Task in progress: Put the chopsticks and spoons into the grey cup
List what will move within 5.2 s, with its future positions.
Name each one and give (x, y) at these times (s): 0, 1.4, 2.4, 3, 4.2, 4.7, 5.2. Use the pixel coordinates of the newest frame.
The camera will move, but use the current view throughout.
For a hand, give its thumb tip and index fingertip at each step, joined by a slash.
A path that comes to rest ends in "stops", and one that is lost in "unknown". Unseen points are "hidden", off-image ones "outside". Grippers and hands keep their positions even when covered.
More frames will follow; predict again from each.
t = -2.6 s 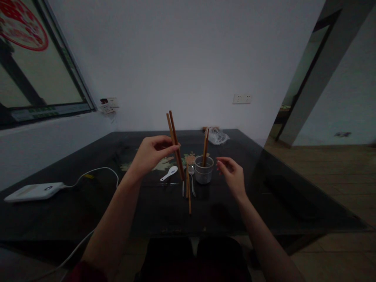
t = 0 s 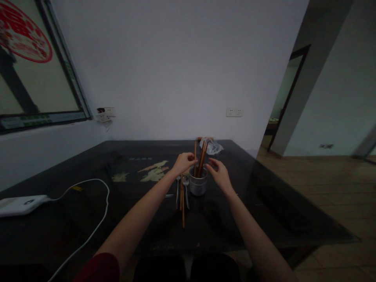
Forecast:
pair of brown wooden chopsticks: (183, 201) (183, 201) (183, 201) (183, 201) hidden (183, 201) (178, 188)
left hand: (197, 161)/(197, 161) (196, 163)/(193, 160) (196, 163)/(191, 160) (179, 170)/(177, 172) (172, 180)/(172, 182) (172, 180)/(171, 181) (177, 177)/(176, 181)
right hand: (206, 166)/(208, 160) (194, 160)/(198, 161) (196, 161)/(198, 162) (204, 168)/(204, 169) unknown

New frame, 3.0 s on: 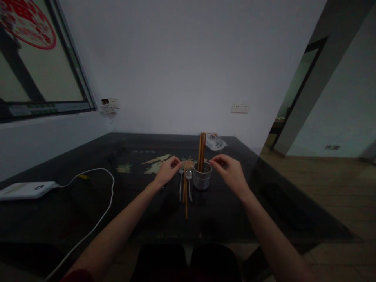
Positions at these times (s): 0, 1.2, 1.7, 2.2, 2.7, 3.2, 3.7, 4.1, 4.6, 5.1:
pair of brown wooden chopsticks: (186, 193) hidden (186, 193) (182, 181) (180, 166) (188, 175) stops
left hand: (183, 163)/(181, 165) (175, 173)/(175, 174) (175, 172)/(175, 174) (181, 170)/(180, 174) (183, 171)/(184, 170) (190, 183)/(190, 182) (191, 186)/(190, 183) (189, 183)/(189, 181) stops

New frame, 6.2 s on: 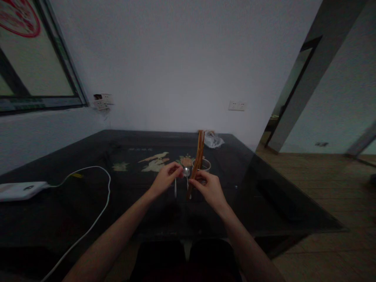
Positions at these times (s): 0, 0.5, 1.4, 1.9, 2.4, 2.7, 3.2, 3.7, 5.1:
pair of brown wooden chopsticks: (196, 168) (223, 133) (205, 152) (205, 153) (205, 153) (205, 154) (204, 153) (204, 153) hidden
left hand: (184, 169)/(183, 171) (200, 181)/(198, 168) (201, 180)/(195, 170) (201, 181)/(195, 171) (201, 180)/(195, 170) (201, 180)/(195, 171) (201, 181)/(195, 171) (201, 180)/(195, 170) (182, 172)/(183, 171)
right hand: (190, 179)/(191, 179) (216, 142)/(217, 143) (204, 157)/(206, 157) (203, 158)/(205, 158) (203, 158)/(205, 159) (203, 159)/(205, 158) (203, 157)/(204, 157) (208, 157)/(209, 157) (207, 183)/(207, 175)

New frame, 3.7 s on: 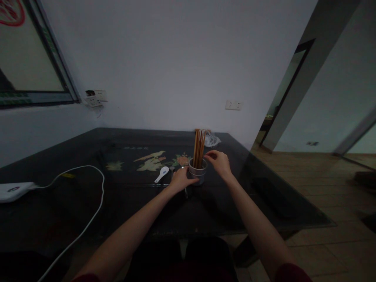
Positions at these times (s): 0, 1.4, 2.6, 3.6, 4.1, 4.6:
metal spoon: (185, 179) (185, 179) (184, 174) (177, 160) (190, 141) (193, 151)
left hand: (198, 179)/(192, 169) (179, 171)/(180, 170) (183, 177)/(181, 179) (178, 157)/(178, 157) (189, 140)/(187, 142) (194, 151)/(192, 151)
right hand: (205, 156)/(206, 156) (203, 181)/(204, 174) (198, 182)/(202, 170) stops

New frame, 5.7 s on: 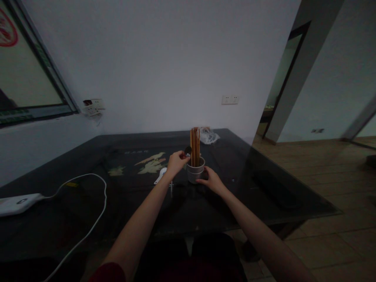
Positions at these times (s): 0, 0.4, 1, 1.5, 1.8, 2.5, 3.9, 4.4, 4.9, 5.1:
metal spoon: (172, 186) (172, 186) (172, 186) (172, 186) (172, 186) (172, 186) hidden (172, 184) (172, 173) (171, 167)
left hand: (189, 157)/(187, 159) (189, 157)/(187, 159) (189, 156)/(187, 159) (189, 158)/(186, 156) (185, 152)/(181, 148) (170, 159)/(170, 162) (168, 164)/(169, 165) (168, 164)/(170, 164) (166, 160)/(167, 160) (162, 156)/(163, 156)
right hand: (196, 181)/(200, 169) (197, 180)/(200, 168) (197, 181)/(200, 168) (197, 181)/(200, 169) (197, 181)/(200, 169) (202, 176)/(208, 162) unknown

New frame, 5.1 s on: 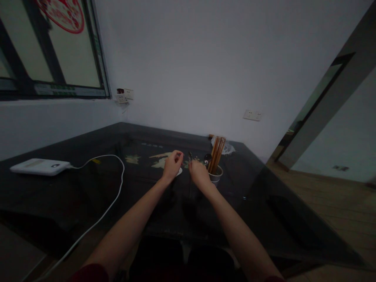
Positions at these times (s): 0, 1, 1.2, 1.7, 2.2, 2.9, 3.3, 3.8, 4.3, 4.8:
metal spoon: (190, 168) (233, 152) (232, 153) (221, 160) (220, 162) stops
left hand: (183, 156)/(183, 156) (207, 184)/(202, 169) (210, 189)/(203, 170) (211, 189)/(207, 173) (209, 187)/(206, 173) stops
right hand: (190, 164)/(191, 166) (233, 147)/(229, 150) (234, 149)/(230, 150) (220, 157)/(220, 158) (219, 160)/(219, 162) (217, 163)/(218, 164) stops

